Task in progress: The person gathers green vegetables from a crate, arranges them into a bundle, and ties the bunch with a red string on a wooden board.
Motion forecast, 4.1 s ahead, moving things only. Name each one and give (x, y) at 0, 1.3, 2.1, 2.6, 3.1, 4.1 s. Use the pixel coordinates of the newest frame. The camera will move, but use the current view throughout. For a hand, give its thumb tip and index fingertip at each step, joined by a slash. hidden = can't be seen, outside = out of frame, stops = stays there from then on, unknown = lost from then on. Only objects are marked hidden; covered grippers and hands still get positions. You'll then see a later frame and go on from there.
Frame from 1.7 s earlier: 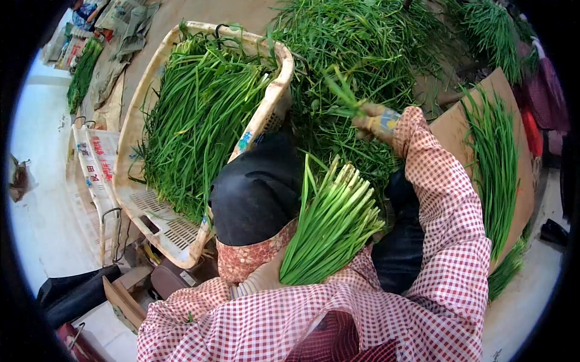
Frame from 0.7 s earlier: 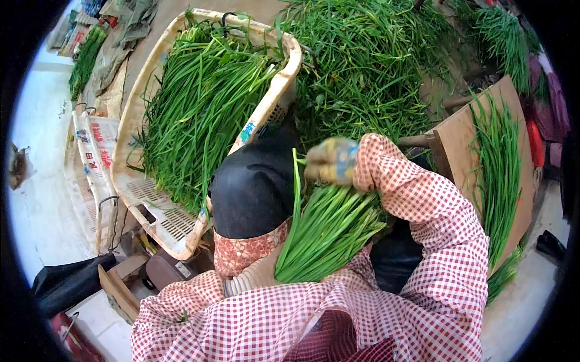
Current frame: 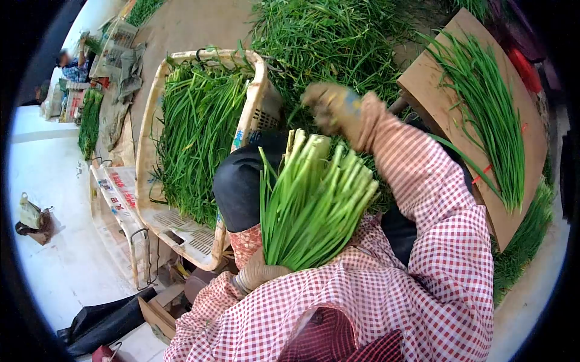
bunch of green chives: (310, 206) (298, 206) (289, 207) (272, 208) (277, 211) (331, 218)
left hand: (293, 274)/(296, 241) (287, 262)/(281, 231) (277, 272)/(280, 242) (270, 268)/(272, 236) (271, 271)/(272, 238) (281, 266)/(262, 199)
right hand: (312, 94)/(308, 99) (325, 164)/(315, 159) (351, 95)/(355, 94) (352, 215)/(354, 188) (338, 170)/(336, 155) (366, 136)/(314, 145)

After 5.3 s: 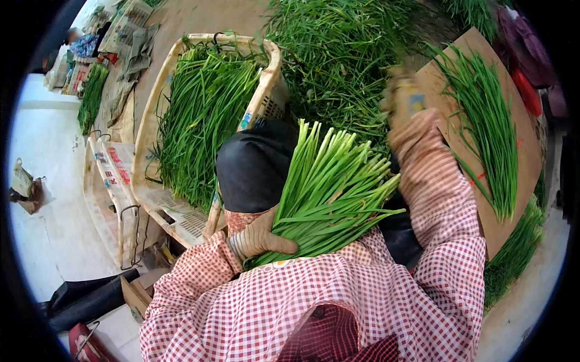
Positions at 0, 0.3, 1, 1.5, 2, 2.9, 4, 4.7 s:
bunch of green chives: (326, 199) (318, 191) (319, 200) (312, 194) (301, 191) (296, 184) (306, 180) (308, 183)
long bent chive leaf: hidden (338, 127) (405, 134) (412, 153) (345, 171) (314, 191) hidden hidden
left hand: (301, 254)/(308, 201) (293, 226)/(302, 200) (288, 233)/(291, 198) (300, 242)/(280, 204) (292, 241)/(269, 203) (288, 236)/(271, 199) (287, 233)/(278, 208) (292, 228)/(288, 202)
right hand: (399, 75)/(391, 73) (361, 161)/(355, 145) (402, 159)/(396, 161) (414, 197)/(403, 183) (351, 198)/(354, 188) (316, 222)/(318, 210) (350, 102)/(354, 95) (316, 138)/(317, 135)

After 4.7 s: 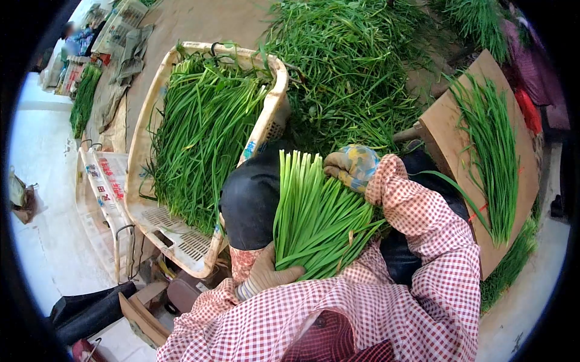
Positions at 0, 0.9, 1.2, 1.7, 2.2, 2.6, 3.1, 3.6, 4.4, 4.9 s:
bunch of green chives: (317, 222) (315, 224) (304, 222) (307, 231) (293, 232) (314, 240) (347, 249) (357, 257) (346, 247) (335, 255)
left hand: (303, 269)/(295, 238) (297, 274)/(289, 245) (293, 272)/(280, 243) (291, 275)/(280, 242) (276, 280)/(266, 243) (282, 288)/(284, 245) (312, 252)/(315, 227) (348, 303)/(371, 211) (330, 263)/(336, 223) (322, 235)/(339, 225)
right hand: (326, 173)/(326, 168) (349, 109)/(348, 110) (364, 241)/(374, 222) (346, 298)/(345, 291) (386, 189)/(386, 176) (359, 182)/(334, 177) (397, 170)/(377, 164) (409, 188)/(392, 173) (420, 227)/(423, 207) (380, 244)/(383, 232)

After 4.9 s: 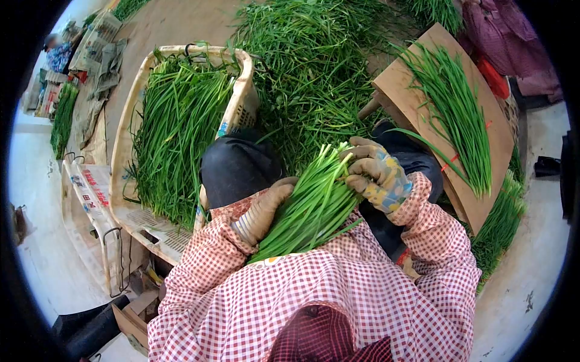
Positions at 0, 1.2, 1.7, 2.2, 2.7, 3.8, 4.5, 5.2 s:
bunch of green chives: (310, 206) (301, 192) (301, 194) (303, 188) (301, 187) (298, 182) (303, 182) (309, 186)
left hand: (294, 186)/(311, 183) (277, 228)/(291, 193) (286, 233)/(278, 183) (293, 227)/(276, 181) (280, 214)/(276, 182) (278, 207)/(274, 182) (288, 212)/(275, 179) (294, 213)/(284, 177)
right hand: (350, 186)/(352, 176) (388, 148)/(365, 149) (346, 176)/(352, 142) (323, 196)/(338, 154) (345, 130)/(341, 122) (335, 160)/(330, 153) (326, 154)/(329, 138) (323, 166)/(319, 157)

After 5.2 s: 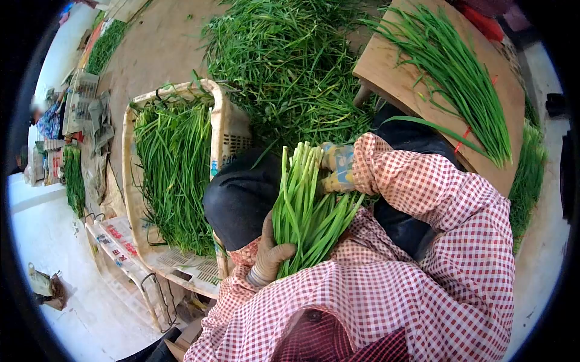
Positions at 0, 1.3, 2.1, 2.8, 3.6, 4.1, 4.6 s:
bunch of green chives: (308, 213) (300, 210) (309, 228) (298, 220) (299, 215) stops
left hand: (295, 249)/(283, 206) (277, 258)/(290, 225) (288, 271)/(293, 229) (275, 250)/(293, 226) (274, 249)/(293, 220) (275, 246)/(292, 217) (271, 248)/(287, 216)
right hand: (321, 182)/(317, 171) (305, 83)/(305, 74) (319, 178)/(306, 154) (313, 175)/(313, 162) (308, 115)/(313, 95) (308, 163)/(313, 161) outside

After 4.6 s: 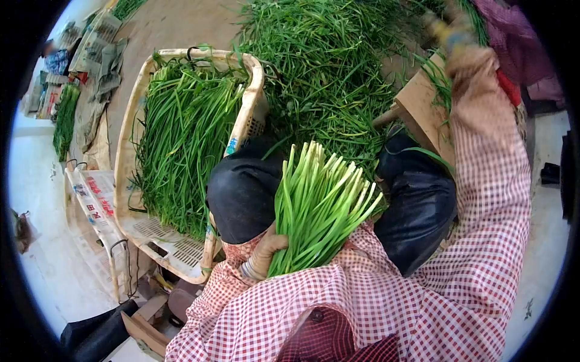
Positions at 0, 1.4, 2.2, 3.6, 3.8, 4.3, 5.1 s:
bunch of green chives: (317, 213) (322, 212) (348, 240) (316, 256) (319, 246) (344, 235) (347, 135)
left hand: (287, 241)/(302, 212) (293, 251)/(301, 214) (337, 283)/(332, 189) (343, 222)/(341, 184) (339, 196)/(331, 182) (313, 207)/(318, 164) (326, 154)/(396, 136)
right hand: (418, 24)/(412, 19) (356, 105)/(358, 93) (381, 154)/(357, 149) (356, 183)/(356, 158) (365, 177)/(362, 161) (422, 160)/(423, 145) (397, 161)/(416, 148)

